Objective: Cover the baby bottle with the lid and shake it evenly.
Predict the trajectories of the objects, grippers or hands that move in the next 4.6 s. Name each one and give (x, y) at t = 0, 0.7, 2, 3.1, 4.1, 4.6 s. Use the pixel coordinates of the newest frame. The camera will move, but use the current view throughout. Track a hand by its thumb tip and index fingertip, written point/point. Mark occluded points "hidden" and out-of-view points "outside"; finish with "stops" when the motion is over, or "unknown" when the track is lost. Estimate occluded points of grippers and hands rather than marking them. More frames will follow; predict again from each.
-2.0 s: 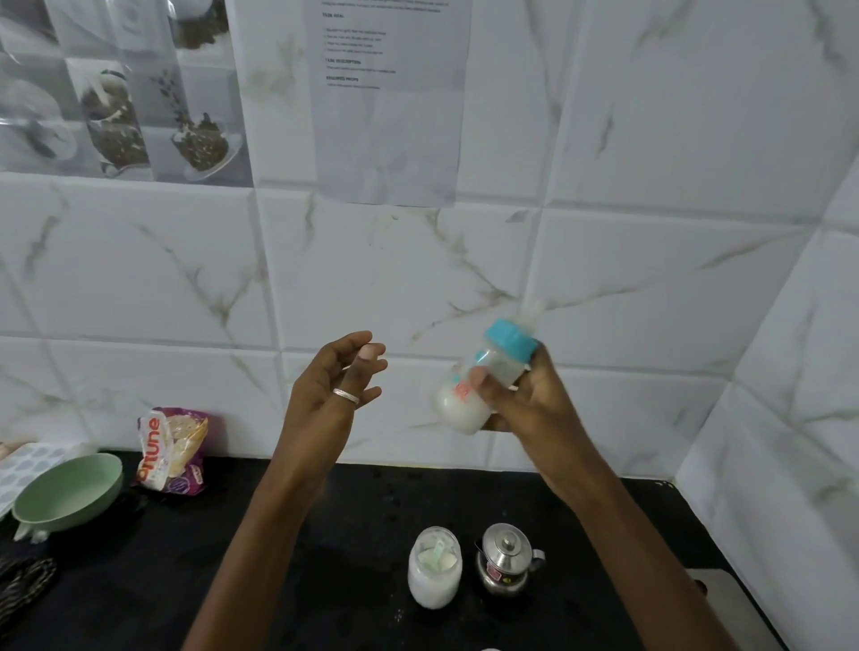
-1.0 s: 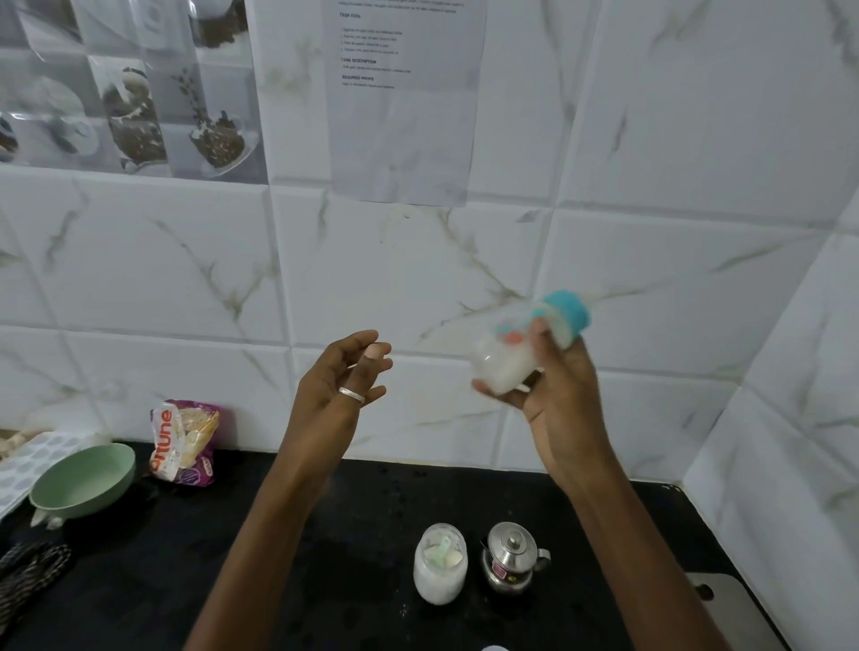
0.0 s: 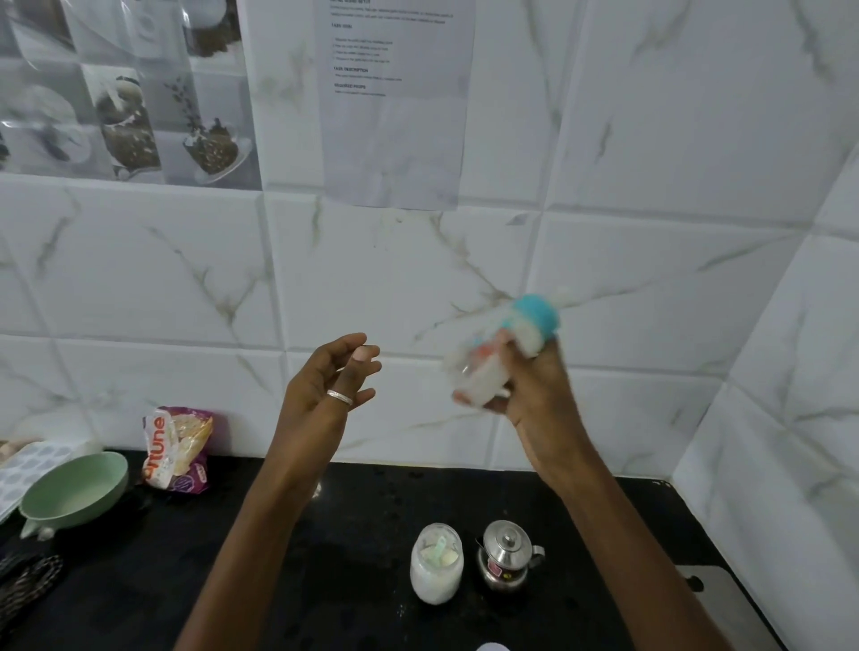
baby bottle with blue collar: (507, 349) (463, 391) (499, 367) (501, 358) (478, 390) (531, 347)
right hand: (500, 332)/(502, 319) (457, 376)/(463, 351) (496, 350)/(495, 340) (493, 343)/(496, 334) (464, 385)/(479, 358) (514, 331)/(524, 323)

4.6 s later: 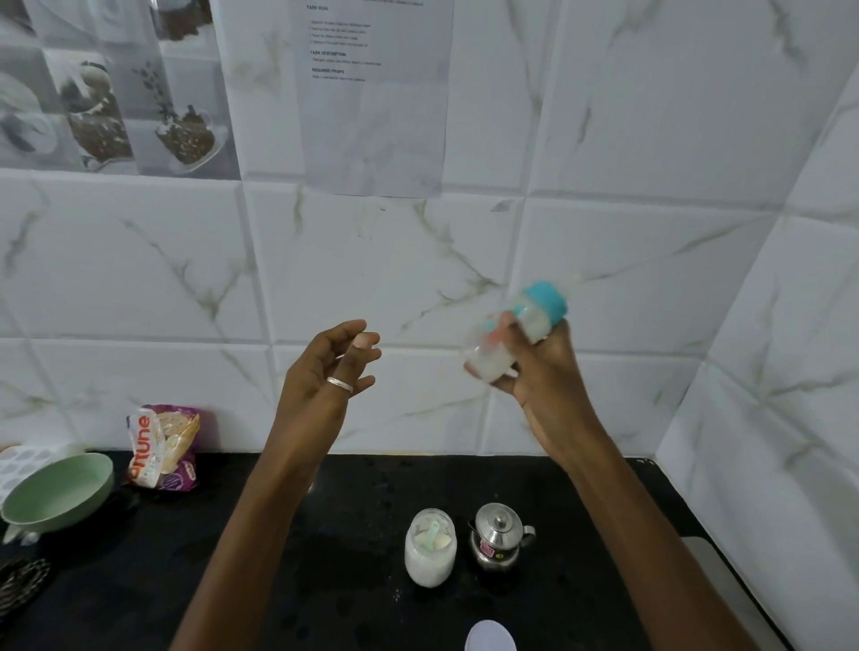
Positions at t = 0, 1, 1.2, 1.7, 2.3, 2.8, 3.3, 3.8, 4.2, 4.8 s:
baby bottle with blue collar: (517, 330) (460, 364) (508, 332) (501, 338) (460, 367) (412, 425) (357, 533) (347, 557) (353, 544) (354, 547)
left hand: (357, 337)/(364, 323) (354, 337)/(359, 323) (356, 341)/(363, 327) (356, 339)/(363, 326) (350, 339)/(354, 330) (341, 394)/(349, 370) (349, 534)/(349, 493) (346, 576)/(342, 532) (344, 562)/(347, 521) (344, 579)/(328, 538)
right hand: (500, 314)/(510, 307) (449, 351)/(463, 329) (491, 316)/(501, 310) (490, 325)/(500, 312) (451, 366)/(463, 337) (387, 426)/(417, 383) (332, 540)/(360, 491) (334, 577)/(344, 536) (346, 564)/(356, 531) (356, 589)/(376, 540)

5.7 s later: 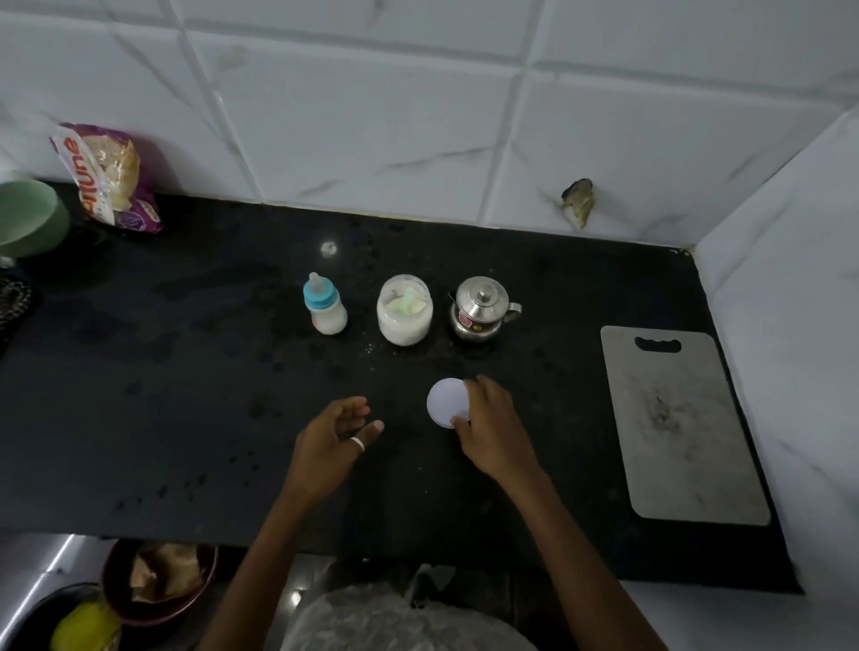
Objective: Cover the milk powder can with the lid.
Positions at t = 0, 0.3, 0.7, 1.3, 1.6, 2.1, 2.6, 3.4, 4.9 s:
clear milk powder jar: (404, 310) (404, 310) (404, 310) (404, 310) (409, 311) (377, 246) (369, 258) (369, 260) (368, 266)
round pale lavender lid: (450, 403) (444, 403) (442, 400) (454, 350) (461, 359) (458, 271) (382, 206) (387, 221) (384, 238)
left hand: (377, 429)/(364, 402) (380, 430)/(363, 404) (372, 412)/(358, 384) (420, 342)/(376, 270) (422, 351)/(394, 292) (410, 286)/(385, 216) (400, 294)/(383, 194) (400, 301)/(383, 214) (395, 316)/(372, 214)
right hand: (456, 417)/(468, 378) (442, 421)/(431, 366) (445, 428)/(428, 377) (433, 370)/(456, 310) (439, 379)/(466, 324) (435, 300)/(461, 224) (416, 247)/(323, 173) (337, 240)/(383, 170) (351, 251)/(364, 180)

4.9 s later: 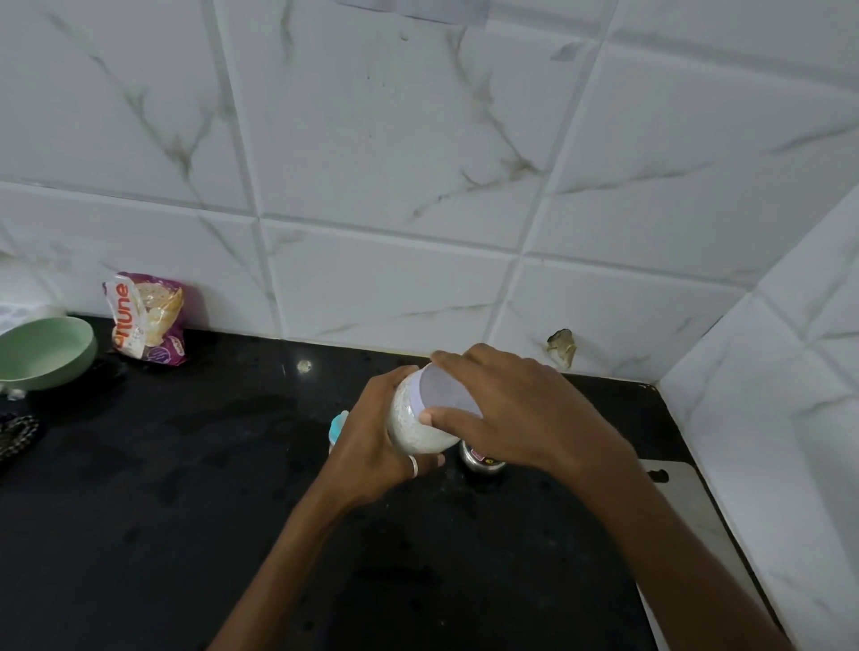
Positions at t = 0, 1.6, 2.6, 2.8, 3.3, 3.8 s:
clear milk powder jar: (421, 415) (416, 411) (419, 393) (424, 409) (424, 456) (426, 448)
round pale lavender lid: (446, 396) (435, 388) (430, 364) (431, 383) (425, 441) (427, 437)
left hand: (444, 459)/(425, 371) (437, 451)/(424, 363) (446, 422)/(429, 356) (436, 431)/(416, 369) (435, 480)/(413, 426) (435, 470)/(406, 427)
right hand: (425, 409)/(428, 349) (402, 412)/(425, 345) (397, 385)/(443, 321) (403, 431)/(443, 371) (404, 477)/(436, 432) (409, 469)/(442, 427)

